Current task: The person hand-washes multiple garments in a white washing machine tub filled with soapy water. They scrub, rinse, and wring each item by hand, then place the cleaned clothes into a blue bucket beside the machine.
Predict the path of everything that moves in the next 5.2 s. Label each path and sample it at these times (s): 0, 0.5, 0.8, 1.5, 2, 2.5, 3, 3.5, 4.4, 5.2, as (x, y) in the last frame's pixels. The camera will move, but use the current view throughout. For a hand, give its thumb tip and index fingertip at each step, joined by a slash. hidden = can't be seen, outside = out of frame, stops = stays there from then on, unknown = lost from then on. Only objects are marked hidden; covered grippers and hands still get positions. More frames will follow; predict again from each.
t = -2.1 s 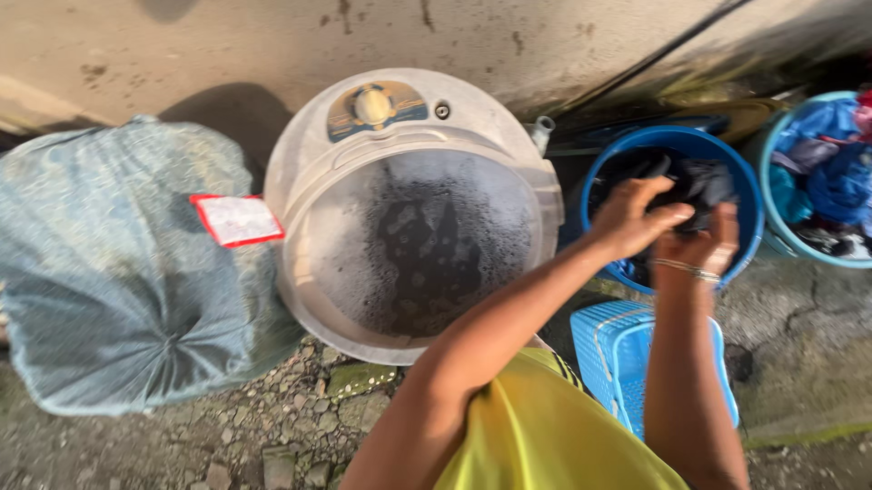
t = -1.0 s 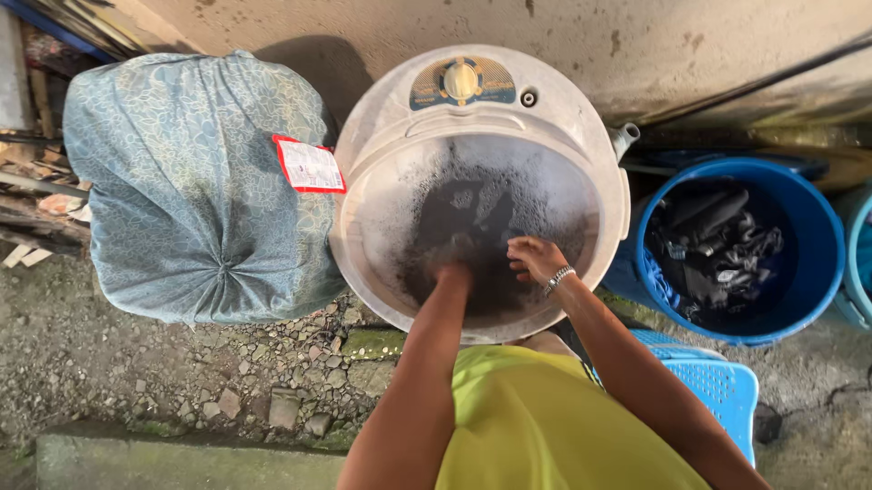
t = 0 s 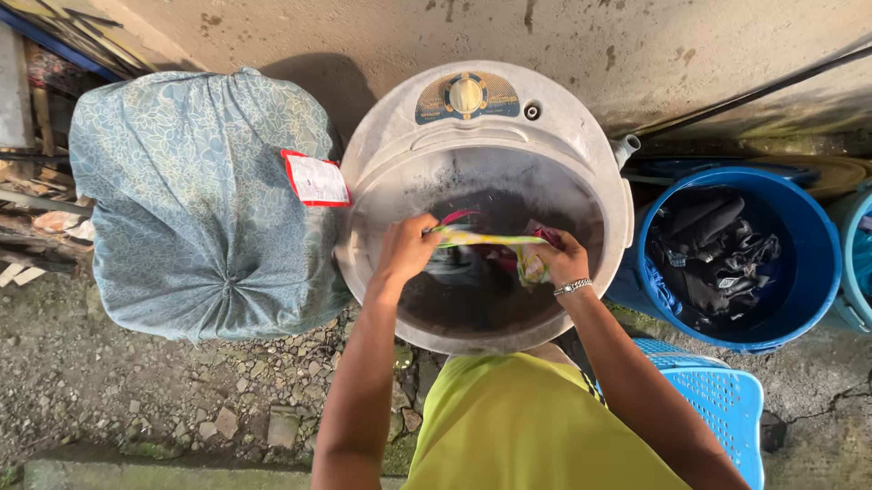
yellow-green patterned garment: (501, 246) (499, 245) (514, 267) (518, 248) (521, 263) (532, 238) (511, 256) (516, 237) (587, 239) (671, 256)
pale blue garment: (452, 264) (452, 264) (452, 264) (452, 264) (452, 264) (452, 264) hidden hidden (503, 284) (514, 260)
left hand: (444, 235)/(440, 227) (506, 280)/(503, 271) (524, 246)/(526, 232) (493, 207)/(493, 214) (523, 264)/(512, 251) (556, 233)/(544, 238) (498, 260)/(491, 253) (515, 214)/(505, 212) (539, 244)/(533, 253) (528, 245)/(522, 248)
right hand: (534, 247)/(537, 233) (539, 253)/(547, 244) (539, 242)/(536, 244) (545, 231)/(533, 236) (534, 237)/(527, 246) (533, 226)/(517, 235) (531, 241)/(536, 247) (529, 213)/(508, 218) (615, 212)/(607, 214) (519, 281)/(522, 236)

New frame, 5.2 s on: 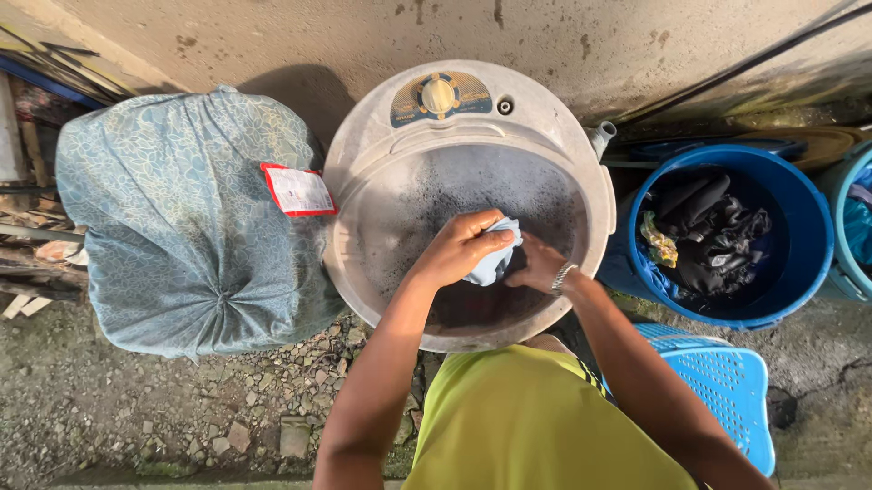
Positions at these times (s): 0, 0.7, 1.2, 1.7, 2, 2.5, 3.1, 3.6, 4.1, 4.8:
pale blue garment: (493, 253) (497, 235) (504, 242) (503, 239) (505, 241) (509, 231) (507, 239) (485, 236) (499, 232) (712, 225)
red garment: hidden hidden (449, 287) (449, 287) (449, 287) (449, 287) (449, 287) (449, 287) (449, 287) (475, 300)
left hand: (508, 238)/(503, 241) (476, 260)/(478, 234) (556, 273)/(535, 263) (480, 223)/(477, 222) (485, 268)/(481, 265) (545, 241)/(524, 246) (486, 261)/(482, 258) (469, 215)/(462, 203) (496, 210)/(499, 224) (507, 292)/(501, 289)
right hand: (508, 275)/(507, 230) (510, 240)/(517, 235) (508, 220)/(486, 215) (528, 222)/(530, 229) (524, 223)/(530, 233) (516, 214)/(497, 216) (520, 226)/(531, 229) (512, 205)/(501, 210) (511, 213)/(501, 218) (752, 258)/(701, 230)

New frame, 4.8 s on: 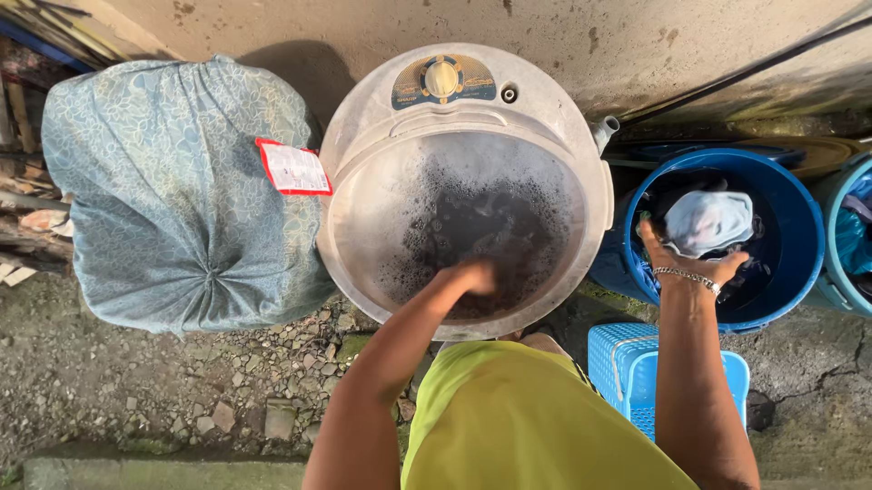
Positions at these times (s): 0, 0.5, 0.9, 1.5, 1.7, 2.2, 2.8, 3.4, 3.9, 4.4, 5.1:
pale blue garment: (708, 222) (671, 227) stops
red garment: (468, 288) (480, 296) (478, 291) (484, 206) (486, 225) (492, 243) (488, 236) (498, 255) (461, 220) (510, 197) (577, 210)
left hand: (500, 282)/(494, 278) (496, 278)/(499, 279) (492, 280)/(493, 269) (456, 190)/(458, 181) (459, 225)/(459, 197) (501, 248)/(488, 242) (473, 191)/(463, 203) (482, 240)/(478, 242) (441, 178)/(464, 172) (494, 172)/(495, 191) (597, 173)/(590, 167)
right hand: (746, 256)/(697, 225) (694, 194)/(654, 184) (520, 214)/(509, 206) (511, 207)/(503, 210) (498, 223)/(501, 230) (503, 210)/(487, 230) (502, 204)/(490, 211) (514, 214)/(523, 229) (494, 186)/(478, 186) (510, 178)/(497, 193) (627, 177)/(604, 179)

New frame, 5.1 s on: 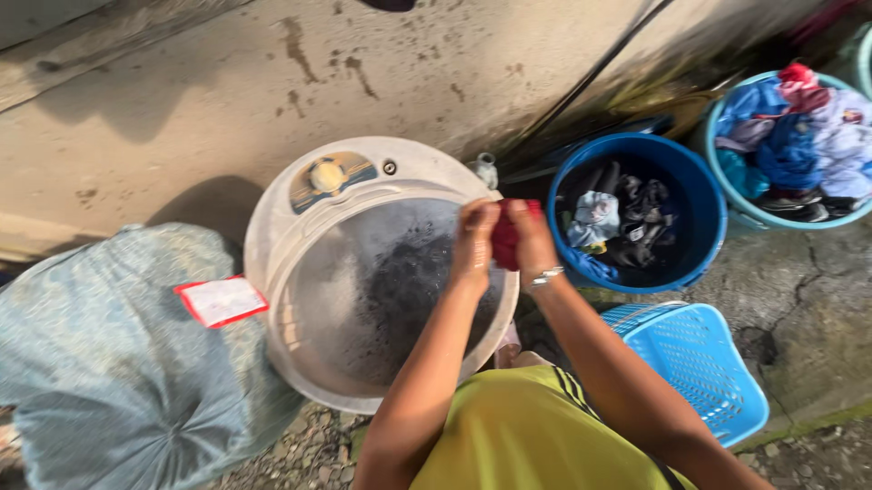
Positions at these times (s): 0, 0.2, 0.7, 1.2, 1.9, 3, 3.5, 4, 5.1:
red garment: (511, 234) (595, 233) (667, 212) stops
dark grey garment: hidden hidden hidden hidden (397, 300) (407, 286) (416, 310) (400, 281) (406, 297)
left hand: (492, 209)/(488, 203) (607, 206)/(588, 188) (603, 198)/(609, 197) (402, 325)/(391, 321) (367, 296)/(372, 298) (405, 302)/(384, 282) (441, 334)/(427, 317) (374, 253)/(370, 263) (400, 272)/(394, 275)
right hand: (517, 204)/(502, 210) (632, 204)/(613, 201) (638, 186)/(618, 182) (416, 303)/(417, 293) (416, 300)/(412, 284) (440, 275)/(443, 272) (419, 264)/(404, 265) (427, 261)/(419, 261) (418, 281)/(408, 288)

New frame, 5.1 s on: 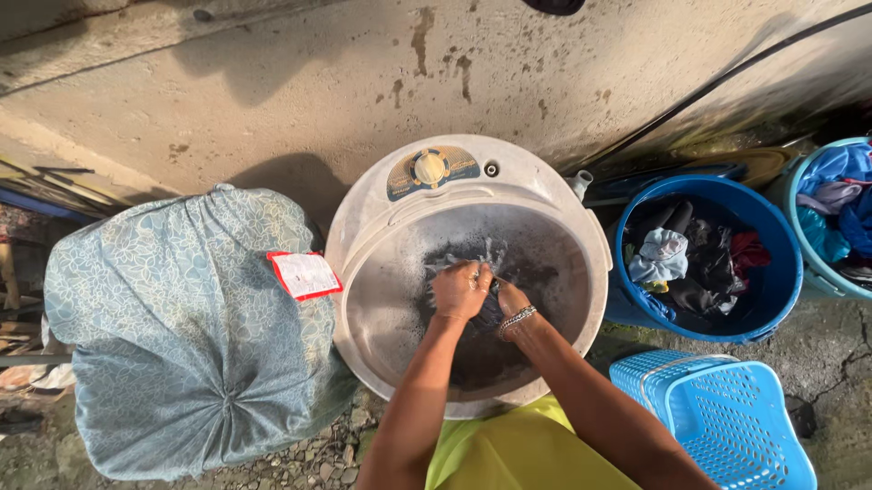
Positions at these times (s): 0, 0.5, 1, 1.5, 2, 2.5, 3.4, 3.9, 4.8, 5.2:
dark grey garment: (486, 293) (487, 287) (510, 314) (488, 284) (500, 304) (458, 276) (498, 279) (593, 266) (706, 244) (706, 244)
left hand: (491, 266)/(483, 268) (487, 312)/(483, 300) (568, 343)/(545, 337) (472, 264)/(465, 271) (501, 311)/(489, 309) (436, 266)/(450, 263) (492, 270)/(496, 280) (594, 260)/(581, 237) (454, 335)/(448, 336) (477, 323)/(484, 326)
right hand: (495, 279)/(482, 285) (506, 265)/(518, 274) (488, 314)/(492, 274) (503, 261)/(490, 269) (503, 280)/(504, 292) (473, 264)/(467, 264) (506, 264)/(497, 272) (610, 257)/(616, 243) (486, 283)/(480, 281) (497, 292)/(493, 286)

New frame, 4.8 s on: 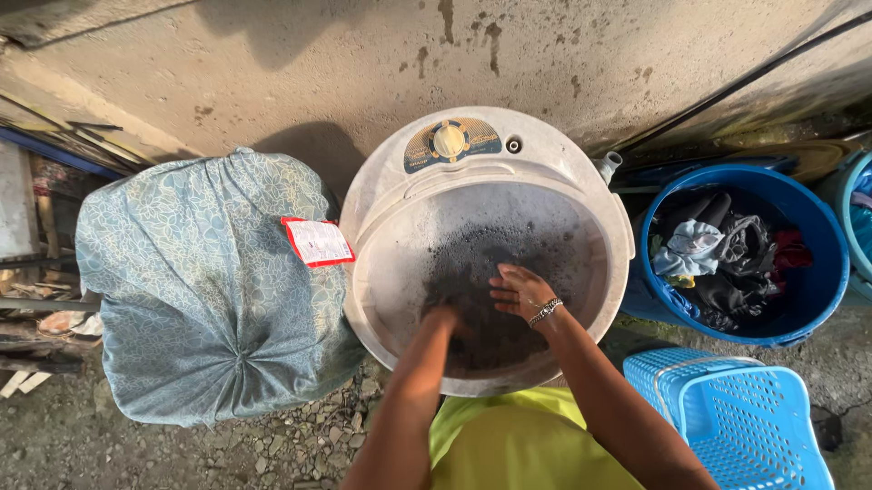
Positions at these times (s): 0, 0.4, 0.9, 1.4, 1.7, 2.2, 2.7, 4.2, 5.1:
bright blue garment: hidden (483, 322) (491, 289) (493, 269) (480, 254) (477, 249) (464, 258) (515, 284) (511, 272)
left hand: (467, 318)/(461, 319) (492, 309)/(499, 312) (480, 269)/(486, 265) (435, 247)/(425, 232) (481, 302)/(478, 286) (466, 290)/(466, 277) (473, 295)/(474, 290) (581, 306)/(574, 292) (493, 301)/(495, 305)
right hand: (505, 270)/(499, 266) (515, 280)/(512, 273) (502, 269)/(493, 279) (570, 232)/(570, 221) (531, 270)/(531, 264) (513, 299)/(523, 294) (510, 304)/(518, 285) (511, 277)/(503, 269) (524, 239)/(516, 243)

